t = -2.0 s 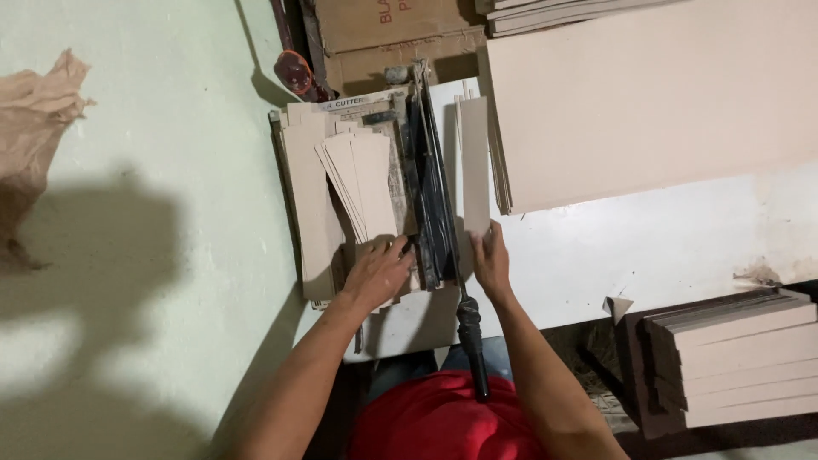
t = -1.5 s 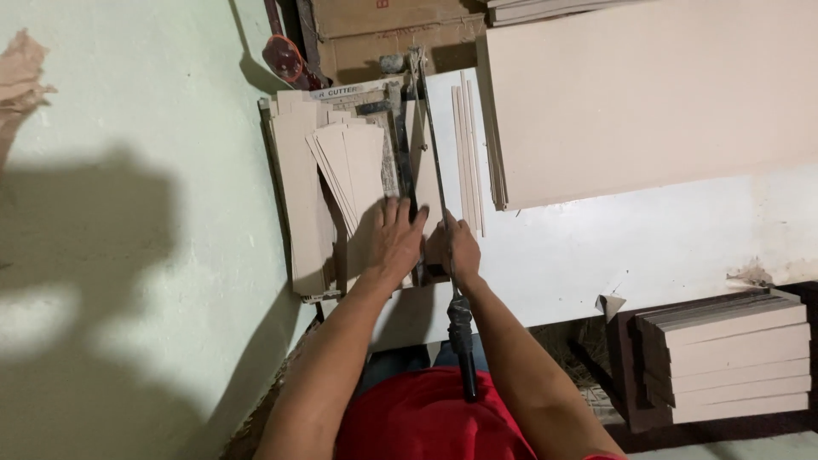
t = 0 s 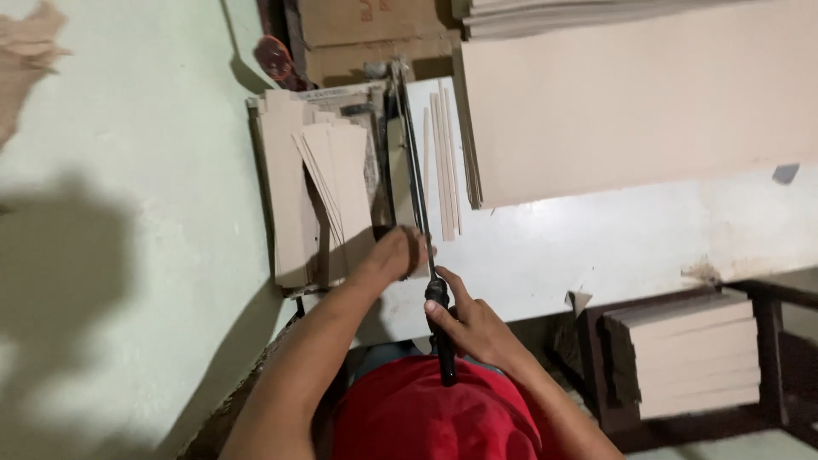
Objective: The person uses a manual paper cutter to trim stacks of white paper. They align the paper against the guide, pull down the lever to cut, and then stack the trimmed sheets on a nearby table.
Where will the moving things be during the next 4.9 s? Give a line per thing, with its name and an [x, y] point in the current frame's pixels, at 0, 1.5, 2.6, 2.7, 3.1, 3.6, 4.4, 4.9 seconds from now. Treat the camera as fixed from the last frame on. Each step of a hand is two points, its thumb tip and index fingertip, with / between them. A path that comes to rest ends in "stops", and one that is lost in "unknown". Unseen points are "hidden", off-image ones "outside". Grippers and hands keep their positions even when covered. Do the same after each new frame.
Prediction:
bunch of thin paper offcuts: [445, 161] [486, 283] outside outside hidden hidden hidden hidden
left hand: [417, 230]/[424, 229] [363, 365]/[362, 349] [512, 381]/[506, 359] [498, 379]/[492, 358] [420, 379]/[410, 360] [338, 317]/[334, 300] [362, 208]/[322, 197] [358, 200]/[327, 196]
right hand: [429, 302]/[435, 274] [496, 326]/[509, 321] outside outside [636, 404]/[632, 397] [541, 337]/[543, 306] [354, 206]/[369, 195] [340, 171]/[359, 190]

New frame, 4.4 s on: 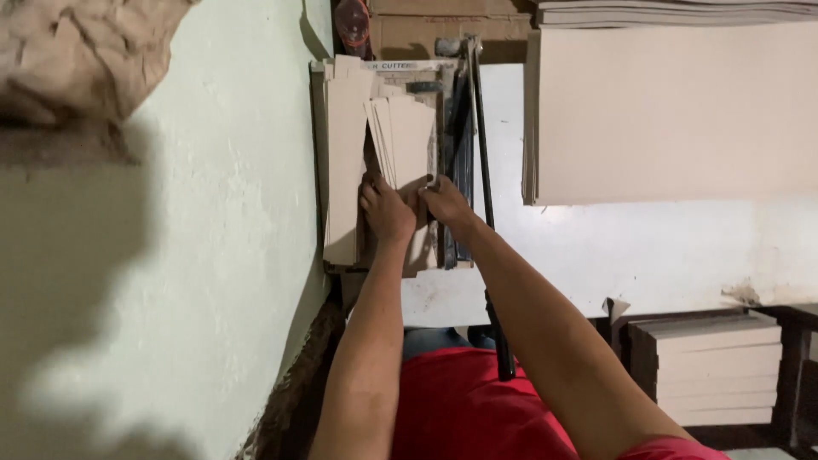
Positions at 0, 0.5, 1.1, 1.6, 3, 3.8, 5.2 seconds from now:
stack of beige paper strips: [403, 172] [409, 169] [410, 173] [415, 172] [365, 158] [383, 207] [622, 264]
left hand: [417, 190]/[376, 174] [413, 181]/[379, 173] [411, 173]/[384, 169] [418, 169]/[384, 168] [369, 145]/[331, 155] [383, 181]/[377, 200] [615, 296]/[650, 255]
right hand: [415, 188]/[426, 178] [413, 150]/[421, 171] [414, 144]/[427, 175] [425, 133]/[425, 173] [372, 143]/[391, 168] [376, 208]/[416, 191] [665, 346]/[662, 326]

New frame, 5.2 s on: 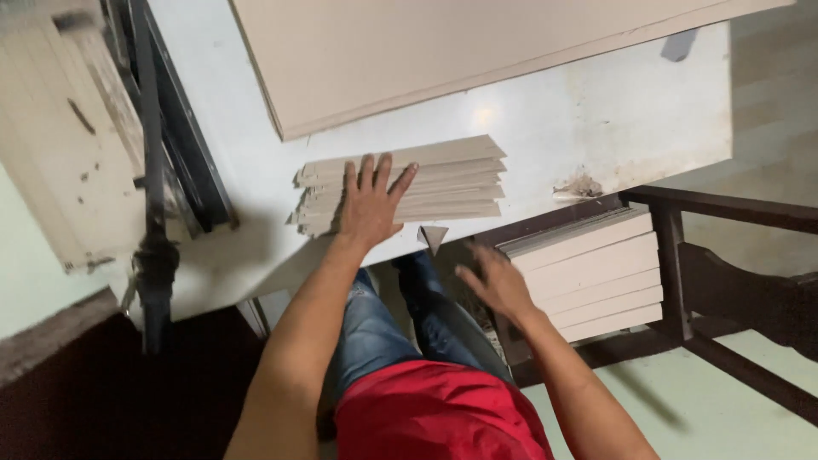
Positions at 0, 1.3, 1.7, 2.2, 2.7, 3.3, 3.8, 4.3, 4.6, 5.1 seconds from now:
stack of beige paper strips: [400, 188] [395, 159] [398, 156] [447, 191] [447, 244] [407, 248] [415, 216] [419, 195] [400, 181] [399, 178]
left hand: [400, 226]/[415, 169] [409, 192]/[398, 137] [406, 193]/[398, 132] [434, 247]/[413, 163] [445, 315]/[413, 183] [438, 273]/[397, 191] [433, 265]/[415, 162] [413, 225]/[411, 159] [398, 213]/[395, 150] [401, 208]/[383, 146]
right hand: [458, 272]/[465, 248] [395, 161]/[412, 114] [405, 167]/[418, 123] [460, 243]/[490, 218] [426, 314]/[469, 201] [344, 320]/[408, 215] [365, 246]/[392, 155] [526, 202]/[559, 151] [458, 193]/[490, 143] [395, 201]/[413, 145]

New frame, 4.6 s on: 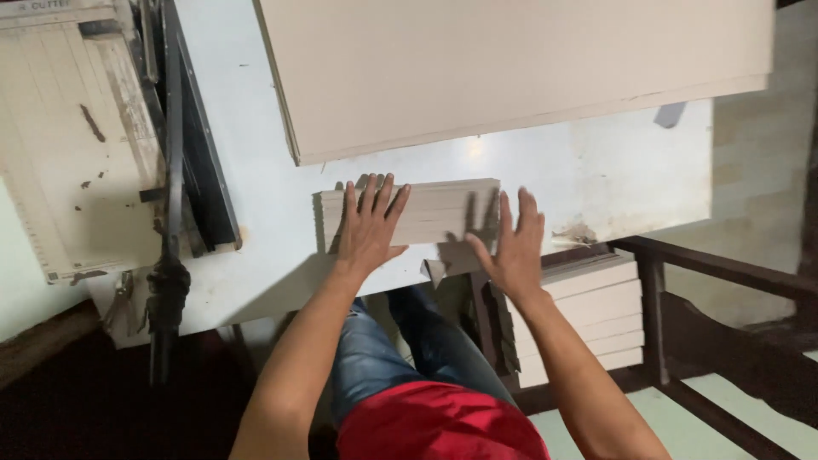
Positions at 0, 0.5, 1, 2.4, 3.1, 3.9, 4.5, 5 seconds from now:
stack of beige paper strips: [409, 216] [408, 216] [421, 222] outside outside [544, 370] [556, 368] [542, 359]
left hand: [404, 246]/[409, 186] [406, 242]/[396, 181] [399, 245]/[408, 191] outside [504, 407]/[571, 394] [531, 319]/[546, 291] [528, 324]/[550, 294] [532, 331]/[553, 300]
right hand: [466, 234]/[502, 191] [403, 235]/[423, 182] [471, 219]/[464, 184] outside outside [572, 394]/[560, 389] [583, 387]/[580, 380] [567, 379]/[566, 371]

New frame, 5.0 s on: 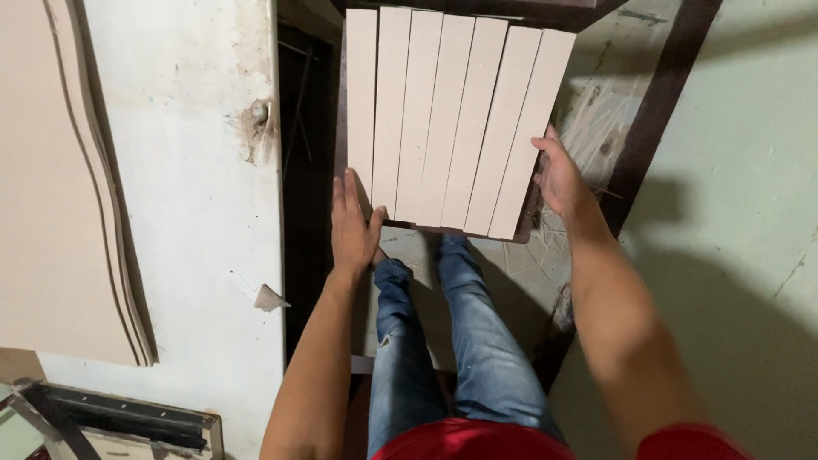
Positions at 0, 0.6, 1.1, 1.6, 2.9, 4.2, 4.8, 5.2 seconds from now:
left hand: [382, 209]/[346, 168] [374, 343]/[353, 311] [346, 410]/[319, 382] [291, 450]/[275, 416] [62, 435]/[82, 415] [62, 309]/[46, 338] stops
right hand: [536, 140]/[545, 122] [522, 136]/[551, 121] [510, 243]/[544, 214] [474, 381]/[488, 352] [126, 330]/[156, 294] outside outside outside

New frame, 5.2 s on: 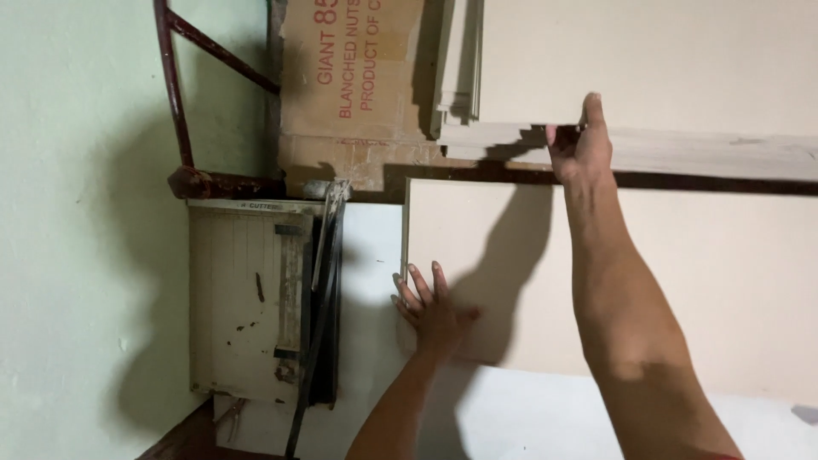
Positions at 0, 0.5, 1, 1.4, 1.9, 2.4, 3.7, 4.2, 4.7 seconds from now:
batch of large beige sheets: [652, 64] outside outside [766, 295] [732, 328] [715, 327] [654, 285] [651, 276] [651, 276]
left hand: [479, 310]/[433, 264] [468, 293]/[439, 259] [683, 273]/[598, 227] [510, 323]/[497, 288] [439, 308]/[399, 292] [434, 307]/[408, 286] [427, 315]/[401, 301] outside outside/[286, 454]
right hand: [594, 94]/[578, 114] [665, 192]/[644, 207] [816, 242]/[752, 229] [760, 322]/[748, 323] [627, 359]/[630, 357] [616, 370]/[615, 376] [675, 380]/[688, 387] [537, 433]/[554, 408] outside/[502, 453]

